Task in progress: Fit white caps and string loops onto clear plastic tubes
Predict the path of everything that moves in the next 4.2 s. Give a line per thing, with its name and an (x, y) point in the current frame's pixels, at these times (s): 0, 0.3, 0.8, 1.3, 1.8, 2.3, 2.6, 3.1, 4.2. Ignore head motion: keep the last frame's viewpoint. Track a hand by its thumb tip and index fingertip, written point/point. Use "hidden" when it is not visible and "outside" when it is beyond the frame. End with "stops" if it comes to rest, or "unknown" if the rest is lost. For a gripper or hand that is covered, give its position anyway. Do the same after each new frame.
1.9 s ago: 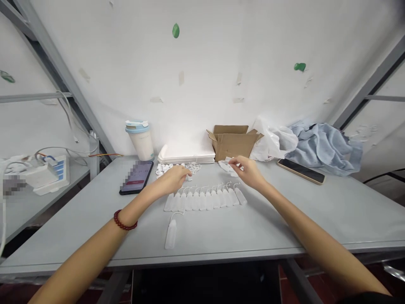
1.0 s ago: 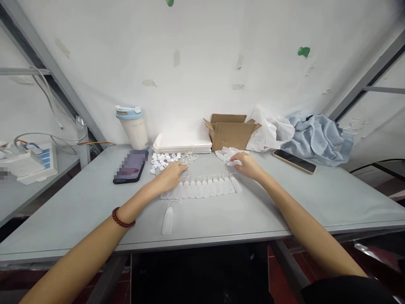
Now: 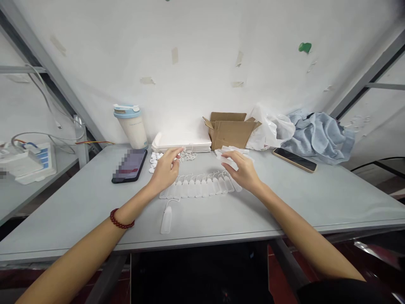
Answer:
clear plastic tube: (226, 160) (226, 161) (214, 170) (210, 176) (209, 177) (201, 193) (201, 192) (199, 204) (173, 219)
white cap with string loop: (180, 155) (182, 161) (197, 164) (203, 171) (202, 174) (195, 192) (195, 191) hidden (178, 203)
left hand: (177, 160)/(185, 151) (179, 163)/(185, 161) (196, 165)/(197, 162) (203, 174)/(202, 173) (205, 177)/(203, 174) (189, 195)/(194, 189) (193, 208)/(199, 195) (199, 215)/(201, 196) (175, 230)/(181, 205)
right hand: (224, 162)/(221, 158) (223, 163)/(220, 159) (213, 175)/(210, 169) (209, 181)/(205, 171) (209, 182)/(201, 173) (200, 200)/(194, 191) (202, 198)/(199, 189) (196, 210)/(194, 201) (198, 211)/(193, 209)

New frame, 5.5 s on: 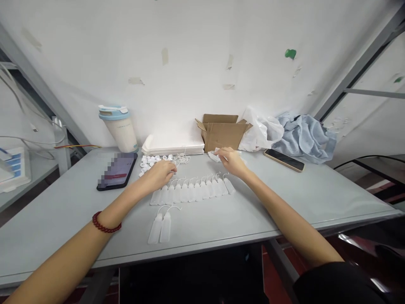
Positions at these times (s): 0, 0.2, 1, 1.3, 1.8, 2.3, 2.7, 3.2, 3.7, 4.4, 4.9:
clear plastic tube: (216, 156) (216, 156) (215, 153) (204, 164) (201, 170) (198, 172) (197, 173) (198, 175) (196, 176) (196, 178) (197, 179)
white cap with string loop: hidden hidden (172, 155) (179, 159) (186, 165) (189, 167) (190, 168) (199, 168) stops
left hand: (171, 172)/(176, 175) (173, 172)/(177, 177) (172, 154)/(170, 153) (180, 159)/(177, 158) (187, 166)/(187, 164) (188, 168)/(191, 168) (188, 168)/(191, 165) (191, 177)/(203, 172) (184, 170)/(194, 169) (198, 185)/(201, 169) (198, 186)/(202, 170)
right hand: (221, 155)/(213, 157) (218, 158)/(213, 159) (217, 155)/(213, 157) (204, 166)/(203, 163) (198, 174)/(196, 168) (198, 175)/(195, 170) (197, 177)/(195, 173) (195, 179)/(193, 169) (195, 175)/(192, 169) (195, 175)/(191, 168) (195, 175)/(191, 173)

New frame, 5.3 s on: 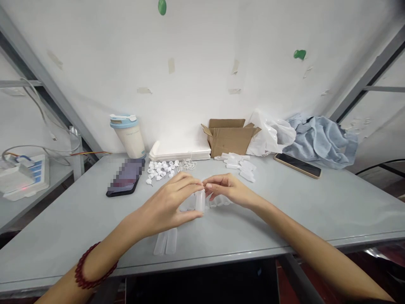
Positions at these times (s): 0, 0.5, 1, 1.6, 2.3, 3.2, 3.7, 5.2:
clear plastic tube: (200, 201) (180, 241) (181, 234) (181, 239) stops
white cap with string loop: (202, 187) (193, 203) (183, 220) (182, 223) stops
clear plastic tube: hidden hidden hidden hidden (246, 165) (217, 170) (208, 180) (209, 184)
white cap with string loop: hidden hidden hidden hidden hidden (195, 173) (198, 179) (203, 176)
left hand: (201, 212)/(207, 193) (183, 255)/(188, 234) (183, 241)/(187, 223) (177, 172)/(182, 174) (180, 172)/(187, 173) (197, 179)/(196, 177) (199, 182)/(198, 179) (198, 181)/(204, 180)
right hand: (206, 185)/(200, 189) (211, 175)/(212, 181) (215, 171)/(215, 178) (237, 160)/(230, 159) (244, 171)/(243, 166) (219, 177)/(223, 170) (209, 187)/(213, 181) (208, 184)/(201, 179)

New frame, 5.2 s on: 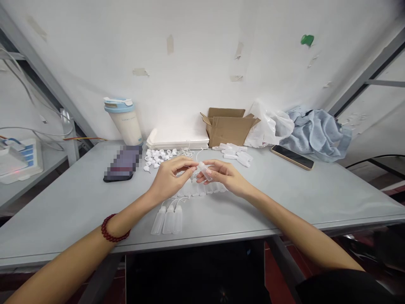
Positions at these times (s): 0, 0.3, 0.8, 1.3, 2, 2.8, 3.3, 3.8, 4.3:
clear plastic tube: (206, 172) (207, 173) (201, 182) (188, 222) stops
white cap with string loop: (200, 165) (202, 164) (201, 170) (190, 205) (187, 206) stops
left hand: (195, 168)/(201, 167) (203, 177)/(205, 165) (202, 189)/(208, 174) (187, 233)/(195, 216) (187, 218)/(191, 201) (172, 161)/(187, 158) (174, 161)/(187, 159) (180, 152)/(178, 152) (187, 156)/(184, 154)
right hand: (205, 171)/(198, 166) (208, 168)/(201, 166) (204, 177)/(202, 174) (209, 169)/(209, 170) (213, 165)/(213, 165) (233, 156)/(226, 154) (232, 159)/(226, 156) (229, 160)/(224, 156) (219, 161)/(215, 154)

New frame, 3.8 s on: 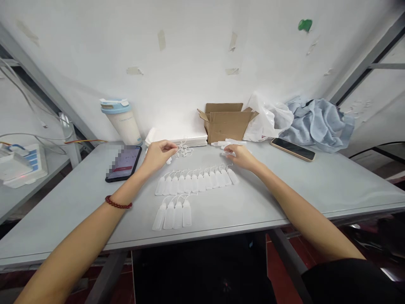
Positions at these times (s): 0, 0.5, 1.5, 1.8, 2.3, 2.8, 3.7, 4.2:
clear plastic tube: (226, 153) (219, 152) (206, 165) (207, 166) (207, 167) (206, 171) (204, 174) (204, 204)
white cap with string loop: (178, 148) (183, 151) (199, 163) (202, 162) (204, 163) (201, 172) (205, 165) (205, 191)
left hand: (178, 149)/(177, 150) (185, 154)/(182, 152) (199, 166)/(197, 164) (199, 166)/(203, 165) (199, 168)/(206, 166) (203, 167)/(199, 175) (207, 181)/(207, 165) (205, 214)/(207, 200)
right hand: (228, 156)/(223, 152) (218, 156)/(213, 150) (204, 169)/(212, 166) (202, 171)/(206, 161) (202, 172)/(205, 164) (197, 178)/(203, 171) (202, 168)/(205, 166) (224, 152)/(222, 160)

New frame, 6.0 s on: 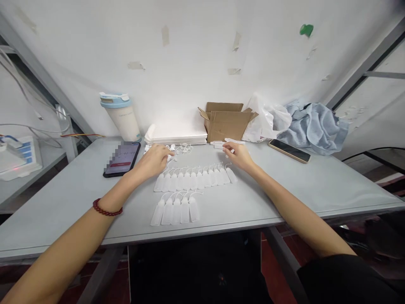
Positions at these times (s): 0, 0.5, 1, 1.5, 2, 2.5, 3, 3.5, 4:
clear plastic tube: hidden (230, 152) (230, 151) (222, 151) (205, 166) (203, 167) (201, 168) stops
white cap with string loop: hidden hidden hidden (176, 147) (197, 164) stops
left hand: (167, 157)/(173, 158) (166, 162)/(177, 164) (164, 161)/(177, 160) (170, 152)/(180, 149) (198, 164)/(197, 162) (196, 163)/(197, 163) (196, 161)/(194, 166) (199, 164)/(198, 170) (199, 164)/(198, 169)
right hand: (225, 149)/(221, 149) (238, 155)/(225, 152) (230, 154)/(224, 150) (220, 155)/(217, 150) (203, 170)/(200, 164) (202, 172)/(199, 165) (202, 175)/(197, 161) (201, 176)/(196, 161) (200, 177)/(199, 166)

